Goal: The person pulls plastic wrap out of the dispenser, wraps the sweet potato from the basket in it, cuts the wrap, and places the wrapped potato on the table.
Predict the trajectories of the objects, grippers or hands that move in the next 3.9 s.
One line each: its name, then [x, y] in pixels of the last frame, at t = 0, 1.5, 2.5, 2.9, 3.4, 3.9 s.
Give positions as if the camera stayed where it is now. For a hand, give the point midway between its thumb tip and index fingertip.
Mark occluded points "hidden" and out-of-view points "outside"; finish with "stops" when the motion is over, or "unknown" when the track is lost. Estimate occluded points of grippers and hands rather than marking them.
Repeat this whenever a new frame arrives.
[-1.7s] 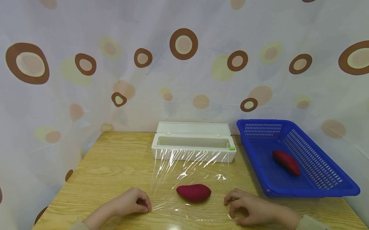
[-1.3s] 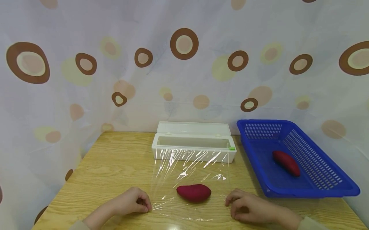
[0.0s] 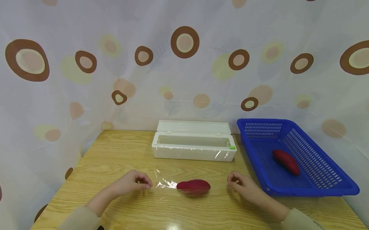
left hand: [159, 184] [162, 176] [162, 176] [160, 175] [160, 168] [182, 172]
right hand: [233, 180] [231, 179] [208, 188] [207, 183] stops

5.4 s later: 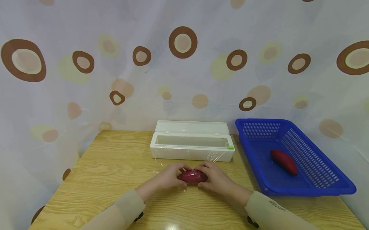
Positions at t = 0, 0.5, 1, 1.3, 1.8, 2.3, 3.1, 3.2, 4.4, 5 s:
purple sweet potato: [192, 176] [193, 174] [192, 171] [192, 169] [191, 168] stops
clear plastic wrap sheet: [192, 167] [192, 166] [192, 164] [192, 163] [191, 162] [191, 161] [190, 160] [190, 160] [192, 162] [193, 162]
left hand: [196, 175] [195, 172] [194, 168] [193, 166] [191, 164] stops
right hand: [202, 174] [203, 173] [202, 169] [202, 167] [203, 165] [205, 164] [204, 162] [204, 162] [222, 145] [235, 143]

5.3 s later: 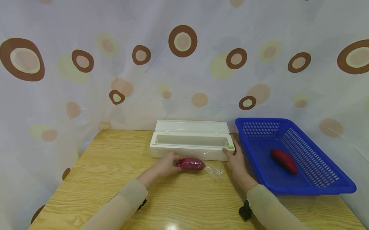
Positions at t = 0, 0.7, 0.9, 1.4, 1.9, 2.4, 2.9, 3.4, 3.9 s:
left hand: [190, 162] [190, 162] [190, 162] [187, 162] [192, 153] [208, 141] [221, 137] [224, 136] [227, 139]

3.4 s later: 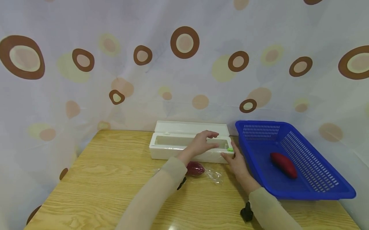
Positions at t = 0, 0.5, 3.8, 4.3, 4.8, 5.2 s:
green slide cutter: [230, 149] [230, 149] [215, 149] [206, 149] [197, 148] [195, 148]
left hand: [224, 138] [227, 141] [220, 148] unknown

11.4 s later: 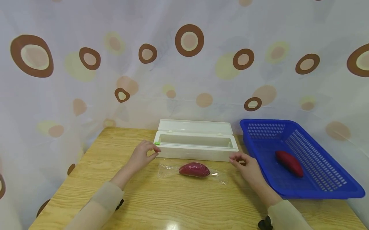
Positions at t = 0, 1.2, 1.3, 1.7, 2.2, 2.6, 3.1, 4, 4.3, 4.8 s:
clear plastic wrap sheet: [194, 166] [195, 171] [195, 171] [195, 172] [194, 172] [195, 173] [195, 172] [195, 169] [196, 172] [197, 175]
left hand: [166, 151] [165, 169] [166, 170] [167, 171] [167, 170] [174, 162] [195, 165] [199, 167] [199, 169] [198, 171]
right hand: [235, 157] [236, 175] [235, 176] [233, 177] [234, 177] [230, 168] [213, 166] [207, 167] [208, 169] [209, 171]

